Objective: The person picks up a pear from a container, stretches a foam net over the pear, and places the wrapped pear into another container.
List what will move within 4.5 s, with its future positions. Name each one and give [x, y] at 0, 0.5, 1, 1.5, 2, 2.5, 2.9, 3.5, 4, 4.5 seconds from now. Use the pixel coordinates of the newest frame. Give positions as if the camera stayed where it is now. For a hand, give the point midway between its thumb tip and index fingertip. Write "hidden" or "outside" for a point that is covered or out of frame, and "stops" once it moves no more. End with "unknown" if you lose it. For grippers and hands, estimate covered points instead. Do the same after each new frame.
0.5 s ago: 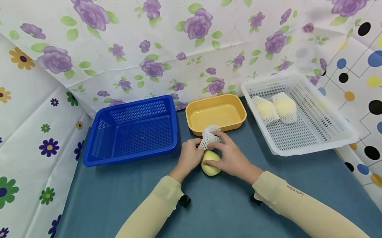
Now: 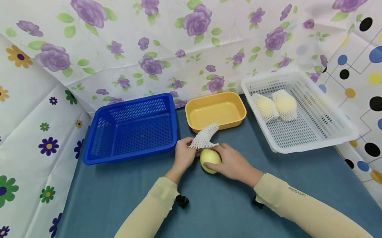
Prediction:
yellow-green pear: [210, 161] [216, 162] [217, 165] [219, 158] stops
white foam net: [204, 138] [207, 136] [205, 135] [202, 130] [203, 134] [209, 135] [209, 136] [216, 129] [218, 132] [215, 140]
left hand: [197, 142] [198, 136] [193, 131] [190, 129] [194, 131] [200, 133] [199, 129] [203, 134] [210, 139] [213, 156]
right hand: [205, 155] [211, 159] [212, 160] [219, 148] [208, 139] [220, 130] [220, 126] [224, 133] [224, 136] [224, 146]

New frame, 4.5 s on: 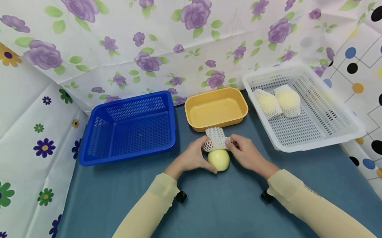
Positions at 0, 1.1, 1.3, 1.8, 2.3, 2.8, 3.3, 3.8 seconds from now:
yellow-green pear: [218, 159] [219, 144] [219, 136] [216, 125] [215, 124] [215, 121] stops
white foam net: [215, 139] [218, 130] [218, 123] [216, 114] [213, 113] [214, 114] stops
left hand: [214, 155] [213, 142] [212, 135] [207, 125] [206, 123] [206, 121] stops
right hand: [226, 145] [219, 142] [219, 135] [219, 126] [217, 124] [217, 121] [219, 121] [217, 118]

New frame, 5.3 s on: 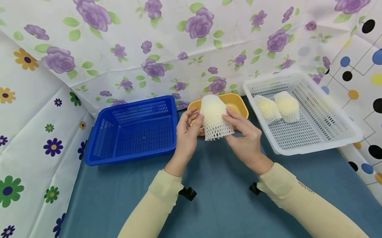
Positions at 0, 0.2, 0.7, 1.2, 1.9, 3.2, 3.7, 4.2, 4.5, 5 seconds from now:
yellow-green pear: [214, 114] [213, 115] [207, 116] [210, 115] [213, 120] [216, 125] [214, 121] [220, 122] [242, 111] [295, 103]
white foam net: [215, 117] [213, 119] [207, 119] [210, 119] [213, 123] [216, 125] [214, 121] [220, 122] [242, 111] [295, 102]
left hand: [198, 113] [202, 114] [198, 115] [198, 114] [200, 112] [208, 120] [204, 118] [206, 119] [201, 120] [198, 125]
right hand: [220, 122] [218, 124] [214, 127] [214, 113] [213, 115] [220, 111] [210, 119] [216, 118] [239, 108] [290, 102]

